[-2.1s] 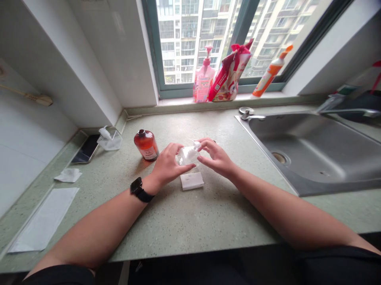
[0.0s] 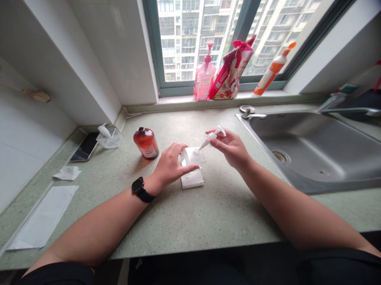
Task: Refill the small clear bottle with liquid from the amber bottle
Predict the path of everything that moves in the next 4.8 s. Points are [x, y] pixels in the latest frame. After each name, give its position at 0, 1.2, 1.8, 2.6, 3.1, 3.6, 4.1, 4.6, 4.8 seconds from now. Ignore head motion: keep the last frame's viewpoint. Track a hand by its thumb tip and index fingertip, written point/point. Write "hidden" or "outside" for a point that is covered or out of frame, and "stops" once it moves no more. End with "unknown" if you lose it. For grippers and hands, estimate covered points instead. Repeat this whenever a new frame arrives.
small clear square bottle: [193, 157] [193, 157] [194, 156] [193, 156] [192, 151] [198, 143] [200, 137] [203, 135] [204, 134]
white pump head with tube: [211, 137] [218, 144] [236, 134] [221, 143] stops
amber bottle: [146, 143] [146, 143] [146, 143] [146, 143] [146, 143] [146, 144] [146, 145] [163, 148] [169, 150]
left hand: [199, 168]/[189, 150] [198, 167]/[189, 149] [196, 166]/[189, 150] [196, 167]/[188, 150] [195, 161]/[183, 144] [176, 138]/[160, 115] [155, 155]/[145, 136] [169, 161]/[159, 138] [176, 164]/[165, 140]
right hand: [208, 141]/[206, 135] [217, 149]/[213, 142] [231, 137]/[227, 134] [229, 137]/[224, 135] [198, 167]/[190, 145] [201, 156]/[197, 137] [202, 149]/[202, 132] [204, 148]/[207, 129] [205, 148]/[208, 127]

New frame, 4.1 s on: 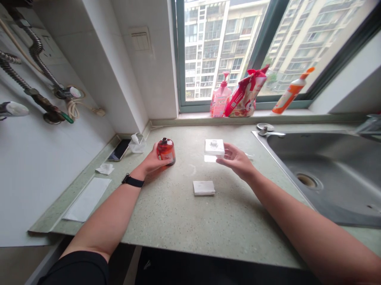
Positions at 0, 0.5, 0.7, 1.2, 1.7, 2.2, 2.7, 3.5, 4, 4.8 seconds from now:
amber bottle: [166, 152] [180, 156] [185, 158] [189, 161] stops
left hand: [173, 162]/[166, 145] [185, 167]/[178, 148] [190, 171]/[182, 149] [193, 172]/[187, 150] [194, 173]/[188, 151] stops
right hand: [214, 161]/[215, 146] [216, 160]/[220, 143] [217, 160]/[221, 142] [215, 161]/[220, 141] [218, 159]/[219, 141] [220, 159]/[220, 138] [221, 158]/[221, 138] stops

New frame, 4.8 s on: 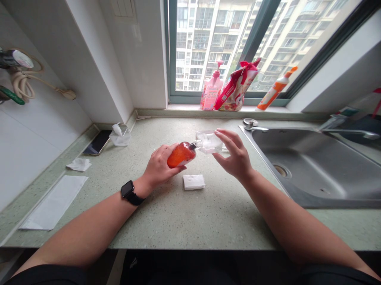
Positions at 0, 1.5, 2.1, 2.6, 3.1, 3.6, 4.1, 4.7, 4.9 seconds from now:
small clear square bottle: [210, 142] [210, 142] [209, 141] [209, 141] [208, 141] [206, 140] [203, 139] [200, 138] [199, 138]
right hand: [215, 150]/[215, 132] [215, 150]/[215, 132] [216, 150]/[215, 132] [216, 149]/[216, 133] [216, 150]/[215, 133] [215, 149]/[212, 133] [213, 147]/[207, 132] [211, 145]/[203, 130] [211, 145]/[201, 129]

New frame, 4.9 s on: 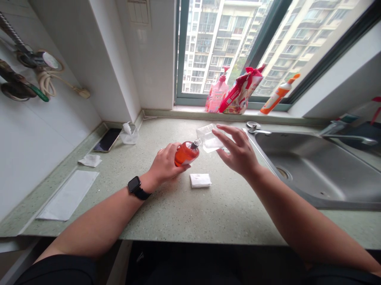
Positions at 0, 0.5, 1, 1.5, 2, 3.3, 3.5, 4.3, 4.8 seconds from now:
small clear square bottle: [209, 138] [208, 137] [206, 136] [205, 136] [204, 136] [200, 133] [200, 133] stops
right hand: [219, 145]/[214, 130] [218, 144]/[209, 130] [217, 144]/[207, 129] [216, 144]/[205, 129] [215, 143]/[203, 129] [215, 142]/[196, 130] [214, 141]/[196, 130] [213, 141]/[193, 130] [212, 141]/[191, 131]

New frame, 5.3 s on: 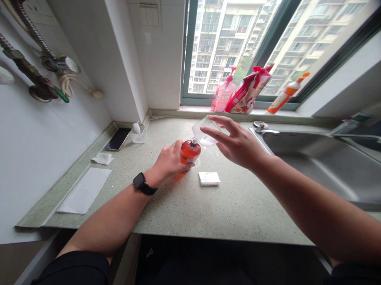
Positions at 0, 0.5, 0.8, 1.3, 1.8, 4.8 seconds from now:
small clear square bottle: [205, 131] [203, 131] [201, 132] [197, 133] [195, 132] [191, 131]
right hand: [219, 138]/[200, 129] [219, 139]/[197, 130] [217, 138]/[193, 131] [213, 138]/[189, 132] [212, 136]/[186, 133] [207, 136]/[180, 135]

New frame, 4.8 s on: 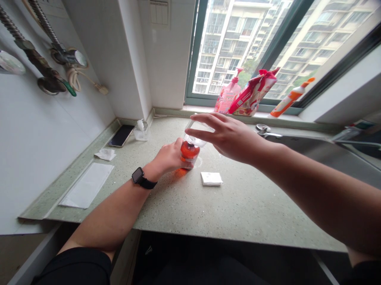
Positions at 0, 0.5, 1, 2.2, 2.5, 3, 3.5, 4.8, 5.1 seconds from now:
small clear square bottle: [198, 130] [197, 130] [197, 129] [202, 132] [204, 132] [212, 138] [216, 146] [207, 156] [204, 153]
amber bottle: hidden [189, 154] [189, 154] [189, 155] [189, 154] [189, 154] [182, 143] [181, 136] [181, 136]
right hand: [213, 135]/[186, 134] [210, 135]/[184, 134] [210, 135]/[183, 134] [217, 136]/[193, 128] [217, 137]/[196, 128] [214, 147]/[214, 128] [216, 155]/[221, 141] [207, 169]/[209, 151] [221, 156]/[220, 140]

